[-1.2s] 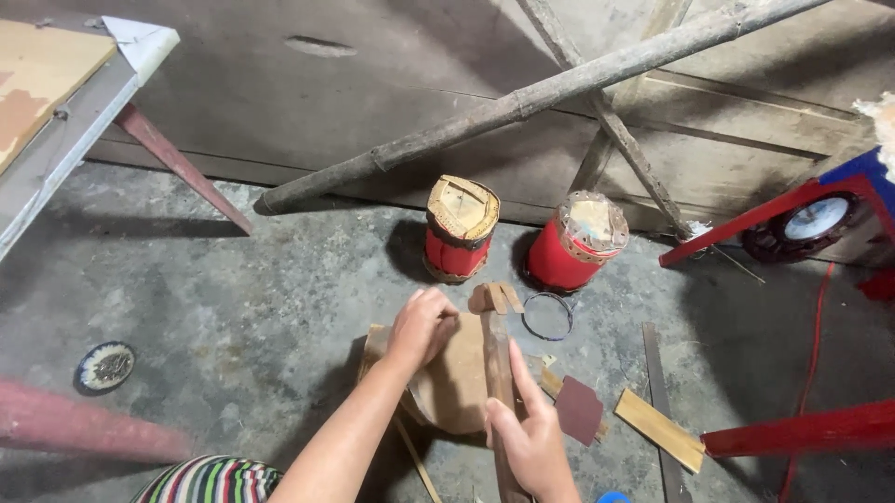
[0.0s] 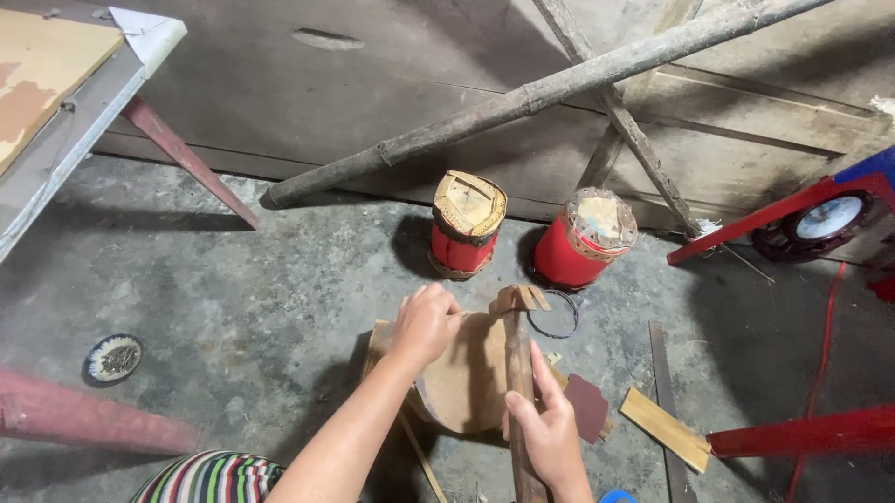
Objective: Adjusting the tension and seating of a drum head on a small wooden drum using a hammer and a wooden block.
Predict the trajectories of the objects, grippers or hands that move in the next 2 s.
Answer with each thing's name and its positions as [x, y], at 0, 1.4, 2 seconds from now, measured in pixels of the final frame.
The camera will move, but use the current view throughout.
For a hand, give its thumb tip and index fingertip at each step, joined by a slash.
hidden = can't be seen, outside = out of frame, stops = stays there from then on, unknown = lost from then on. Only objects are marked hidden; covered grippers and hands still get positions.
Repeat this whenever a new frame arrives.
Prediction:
wooden-handled hammer: [520, 374] [495, 371] [541, 372]
right hand: [512, 392]/[533, 344] [491, 390]/[504, 333] [530, 384]/[560, 336]

